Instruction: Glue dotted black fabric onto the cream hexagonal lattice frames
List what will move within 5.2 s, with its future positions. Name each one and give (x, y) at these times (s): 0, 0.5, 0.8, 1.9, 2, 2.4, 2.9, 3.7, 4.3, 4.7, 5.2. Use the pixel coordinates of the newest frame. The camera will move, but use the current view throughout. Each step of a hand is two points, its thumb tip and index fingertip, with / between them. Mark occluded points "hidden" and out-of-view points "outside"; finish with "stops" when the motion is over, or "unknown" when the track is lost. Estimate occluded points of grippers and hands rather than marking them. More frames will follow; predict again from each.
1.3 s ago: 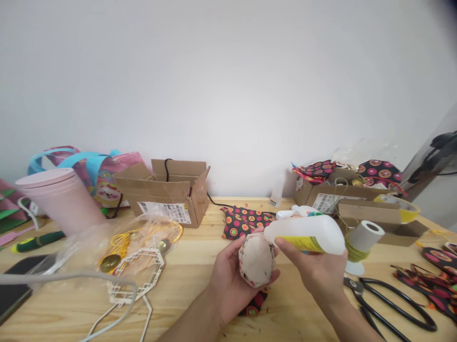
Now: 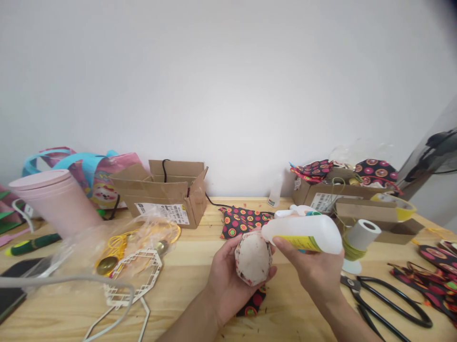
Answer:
white glue bottle with yellow label: (302, 234) (306, 233) (307, 234) (302, 231) (302, 229) (302, 229) (303, 229) (309, 226) (312, 227) (310, 227) (312, 251)
cream polygonal lattice frame with fabric and backing: (253, 258) (253, 258) (252, 257) (259, 274) (255, 272) (255, 274) (255, 274) (256, 274) (262, 281) (268, 293) (270, 273)
left hand: (246, 235)/(257, 232) (243, 236)/(257, 231) (242, 235)/(255, 227) (252, 238)/(264, 240) (249, 236)/(259, 238) (252, 238)/(255, 232) (252, 239)/(256, 240) (240, 236)/(247, 237) (252, 241)/(254, 229) (253, 285)/(258, 236) (253, 256)/(250, 224)
right hand: (277, 235)/(288, 223) (279, 234)/(290, 221) (278, 235)/(289, 224) (278, 235)/(287, 220) (279, 233)/(286, 220) (279, 231)/(286, 221) (279, 231)/(286, 222) (286, 226)/(298, 215) (287, 228)/(300, 215) (287, 228)/(299, 210) (278, 245)/(295, 221)

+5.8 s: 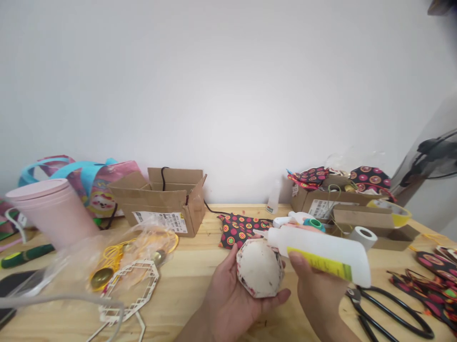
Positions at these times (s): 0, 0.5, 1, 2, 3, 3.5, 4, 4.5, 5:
white glue bottle with yellow label: (318, 253) (302, 246) (303, 246) (301, 248) (297, 252) (296, 247) (293, 252) (289, 254) (295, 246)
left hand: (243, 245)/(267, 240) (241, 243)/(255, 235) (244, 244)/(261, 238) (246, 245)/(262, 240) (245, 246)/(262, 241) (245, 246)/(262, 241) (245, 247)/(263, 241) stops
right hand: (284, 248)/(296, 227) (277, 250)/(286, 228) (275, 250)/(285, 227) (274, 252)/(283, 233) (270, 257)/(280, 229) (270, 259)/(280, 239) (266, 264)/(277, 242) (266, 265)/(275, 244) (270, 255)/(279, 239)

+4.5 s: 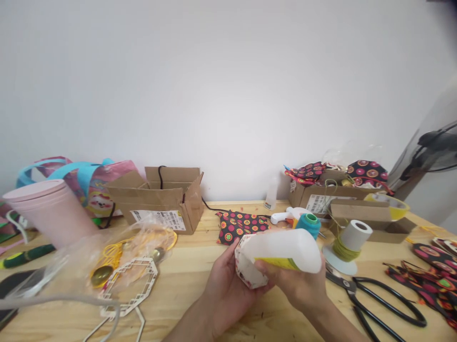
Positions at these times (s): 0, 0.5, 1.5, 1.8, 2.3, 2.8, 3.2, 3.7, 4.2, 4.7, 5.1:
white glue bottle with yellow label: (283, 248) (289, 240) (294, 231) (294, 232) (285, 241) (284, 243) stops
cream polygonal lattice frame with fabric and backing: (252, 261) (255, 263) (257, 264) (256, 265) (256, 268) (256, 270) (255, 270) (256, 271) stops
left hand: (242, 241)/(260, 237) (243, 240)/(262, 238) (242, 238)/(265, 242) (243, 238)/(264, 241) (246, 242)/(266, 244) (246, 242)/(269, 248) (246, 243)/(272, 251) stops
right hand: (260, 259)/(269, 239) (264, 249)/(273, 233) (267, 240)/(274, 231) (267, 240)/(275, 231) (262, 253)/(270, 242) (259, 261)/(265, 247) (258, 273)/(266, 253) (259, 266)/(266, 250) (260, 267)/(264, 247) (260, 268)/(264, 246) (261, 265)/(268, 246)

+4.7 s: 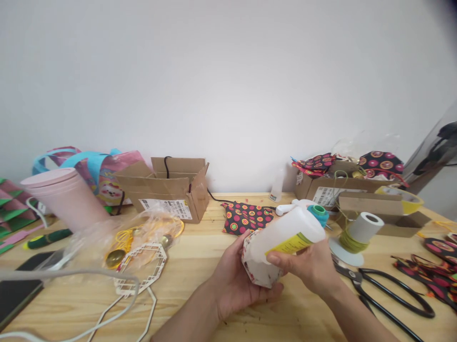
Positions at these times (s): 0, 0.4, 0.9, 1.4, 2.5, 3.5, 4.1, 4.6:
white glue bottle with yellow label: (288, 234) (290, 235) (327, 217) (327, 233) (333, 230) (333, 234) (335, 242) (334, 239)
left hand: (252, 231)/(279, 239) (253, 232)/(278, 242) (246, 228)/(274, 235) (249, 231)/(275, 237) (251, 235)/(273, 239) (249, 232)/(270, 235) stops
right hand: (266, 255)/(271, 235) (267, 252)/(274, 234) (295, 220)/(301, 208) (295, 239)/(308, 217) (296, 235)/(308, 218) (302, 239)/(310, 223) (299, 247)/(311, 227) (300, 248)/(313, 227)

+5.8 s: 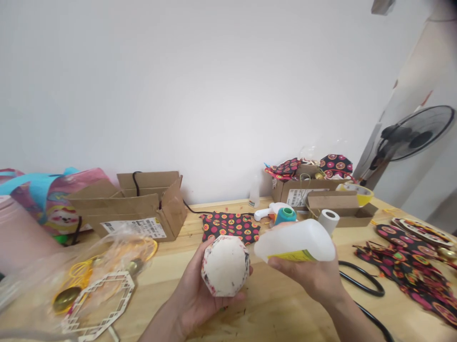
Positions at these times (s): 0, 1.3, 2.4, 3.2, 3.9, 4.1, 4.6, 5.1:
white glue bottle with yellow label: (294, 242) (282, 250) (287, 237) (282, 247) (285, 244) (282, 248) (279, 251) (282, 247)
cream polygonal lattice frame with fabric and backing: (226, 266) (224, 263) (223, 264) (222, 261) (222, 254) stops
left hand: (218, 240)/(236, 244) (218, 241)/(234, 245) (212, 236)/(237, 242) (214, 237)/(235, 243) (211, 233)/(229, 231) stops
right hand: (268, 259)/(275, 233) (264, 270)/(269, 247) (266, 251)/(272, 232) (261, 271)/(264, 245) (261, 260)/(269, 236) (257, 267)/(266, 241) (258, 264)/(267, 237) (260, 261)/(270, 237)

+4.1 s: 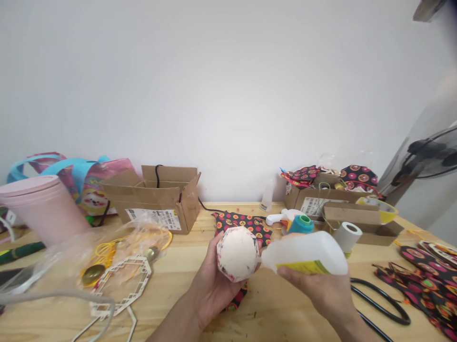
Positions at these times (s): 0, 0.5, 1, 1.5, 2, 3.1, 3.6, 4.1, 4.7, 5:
white glue bottle with yellow label: (304, 255) (301, 258) (303, 254) (305, 248) (293, 260) (304, 246) (297, 269) (283, 288) (248, 263) (248, 263)
cream polygonal lattice frame with fabric and backing: (238, 254) (238, 255) (237, 256) (236, 253) (235, 253) (233, 249) (227, 247) (220, 245) (217, 247) (221, 249)
left hand: (228, 232)/(246, 231) (228, 232)/(244, 230) (228, 234)/(243, 231) (226, 232)/(243, 231) (227, 231)/(245, 230) (224, 231)/(235, 227) (220, 232)/(227, 221) (209, 231)/(220, 221) (210, 232)/(220, 225) (212, 232)/(222, 228)
right hand: (278, 270)/(286, 246) (278, 268)/(288, 242) (279, 265)/(290, 243) (279, 262)/(289, 242) (269, 277)/(276, 251) (279, 253)/(286, 239) (267, 272)/(275, 252) (251, 281)/(260, 253) (228, 275)/(234, 255) (228, 275)/(234, 255)

